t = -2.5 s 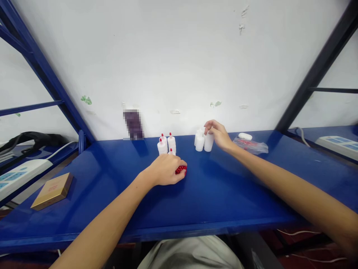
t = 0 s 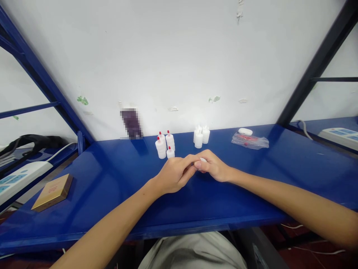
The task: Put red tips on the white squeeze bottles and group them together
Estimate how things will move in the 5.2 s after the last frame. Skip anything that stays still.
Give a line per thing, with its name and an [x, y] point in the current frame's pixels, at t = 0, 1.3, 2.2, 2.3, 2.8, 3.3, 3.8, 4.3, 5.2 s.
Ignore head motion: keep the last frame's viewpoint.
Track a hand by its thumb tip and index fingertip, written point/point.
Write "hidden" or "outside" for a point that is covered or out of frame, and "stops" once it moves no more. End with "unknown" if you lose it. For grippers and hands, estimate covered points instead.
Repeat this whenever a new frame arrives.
white squeeze bottle (stack of nozzle tops): [202, 162] [201, 154] [201, 154] [200, 153] [200, 158] [200, 161] [204, 155] [204, 157] [202, 158]
white bottle nozzle top: hidden hidden hidden hidden [197, 157] [196, 160] [164, 141] [169, 144] [170, 146]
left hand: [195, 168]/[201, 164] [186, 170]/[184, 167] [190, 176]/[192, 176] [191, 171]/[192, 171] [191, 160]/[192, 158] [192, 167]/[196, 163] [167, 142]/[167, 139] [170, 146]/[172, 138] [188, 174]/[189, 168]
right hand: [193, 162]/[202, 171] [191, 153]/[194, 159] [191, 154]/[190, 154] [191, 155]/[193, 157] [193, 160]/[196, 164] [189, 162]/[199, 169] [189, 160]/[199, 158] [198, 149]/[199, 155] [195, 151]/[194, 159]

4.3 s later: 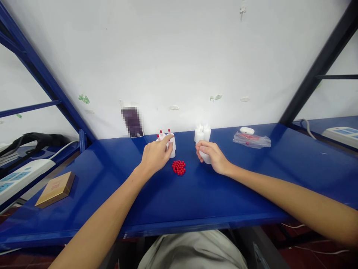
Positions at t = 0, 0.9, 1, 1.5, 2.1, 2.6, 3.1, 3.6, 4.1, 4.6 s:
white bottle nozzle top: hidden hidden hidden hidden hidden [199, 157] [194, 155] [188, 153] [170, 139] [170, 140]
left hand: [171, 144]/[173, 137] [189, 172]/[190, 166] [189, 172]/[188, 165] [189, 176]/[190, 171] [192, 166]/[194, 165] [195, 155]/[198, 154] [196, 162]/[202, 159] [184, 148]/[185, 148] [167, 138]/[168, 139] [168, 139]/[167, 137]
right hand: [199, 147]/[200, 154] [196, 149]/[194, 157] [196, 149]/[194, 157] [197, 148]/[196, 157] [198, 150]/[195, 157] [198, 151]/[198, 164] [193, 157]/[197, 166] [194, 153]/[195, 161] [192, 156]/[194, 163] [191, 157]/[193, 164]

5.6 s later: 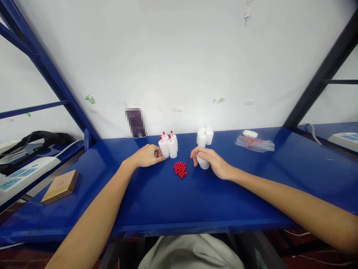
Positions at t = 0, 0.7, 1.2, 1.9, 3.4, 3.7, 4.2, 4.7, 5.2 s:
white squeeze bottle (stack of nozzle tops): [203, 161] [201, 159] [193, 162] [199, 159] [201, 165] [202, 164] [203, 166] [204, 161] [201, 164]
white bottle nozzle top: hidden hidden hidden [197, 159] [199, 164] [185, 164] [167, 163] stops
left hand: [167, 159]/[160, 161] [183, 164]/[186, 166] [172, 161]/[177, 162] [182, 165]/[188, 167] [196, 167]/[195, 167] [195, 168]/[193, 169] [169, 162]/[164, 162] [182, 159]/[185, 151] [193, 163]/[196, 159]
right hand: [198, 153]/[192, 160] [192, 158]/[192, 162] [188, 163]/[185, 162] [195, 160]/[193, 160] [192, 166]/[199, 172] [193, 166]/[194, 170] [196, 172]/[193, 169] [194, 165]/[194, 165] [194, 163]/[196, 169]

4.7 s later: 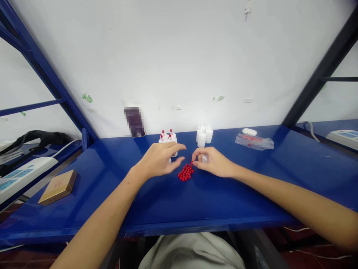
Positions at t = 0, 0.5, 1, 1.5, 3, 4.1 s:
left hand: [182, 158]/[184, 150] [193, 162]/[196, 158] [199, 169]/[197, 169] [202, 171]/[201, 171] [181, 160]/[180, 160] [200, 169]/[198, 170]
right hand: [193, 164]/[194, 164] [194, 162]/[196, 168] [196, 168]/[196, 173] [200, 169]/[202, 177] [198, 173]/[194, 173] [196, 169]/[187, 161]

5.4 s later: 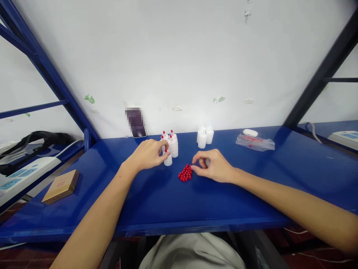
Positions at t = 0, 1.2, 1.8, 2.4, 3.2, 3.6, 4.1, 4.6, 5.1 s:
white squeeze bottle (stack of nozzle tops): [201, 139] [202, 140] [204, 151] [205, 155] [206, 154] [205, 154] [205, 154] [204, 154] [200, 157]
left hand: [168, 153]/[166, 150] [183, 167]/[192, 169] [190, 170]/[198, 171] [200, 178]/[205, 177] [201, 178]/[203, 178] [197, 179]/[202, 173] [191, 176]/[195, 174] [195, 170]/[199, 169] [192, 157]/[193, 155]
right hand: [193, 168]/[194, 167] [199, 130]/[195, 127] [202, 141]/[199, 147] [199, 147]/[197, 150] [197, 147]/[195, 149] [195, 149]/[195, 152] [195, 150]/[194, 153] [195, 150]/[192, 151] [192, 159]/[194, 160]

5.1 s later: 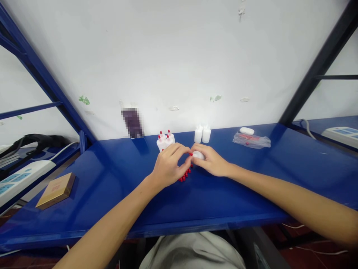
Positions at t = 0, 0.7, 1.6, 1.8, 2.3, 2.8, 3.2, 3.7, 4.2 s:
white bottle nozzle top: [196, 155] [198, 161] [164, 150] stops
left hand: [190, 157]/[191, 155] [194, 168]/[199, 167] [165, 145]/[160, 151] [167, 148]/[160, 153] [188, 164]/[186, 163] [197, 177]/[195, 170] [189, 157]/[194, 156] [193, 168]/[199, 168] [190, 160]/[191, 158]
right hand: [190, 158]/[192, 160] [190, 166]/[201, 168] [197, 142]/[190, 151] [196, 142]/[191, 152] [193, 147]/[190, 152] [193, 146]/[192, 154] [195, 150]/[197, 162] [189, 167]/[195, 171] [194, 158]/[195, 165]

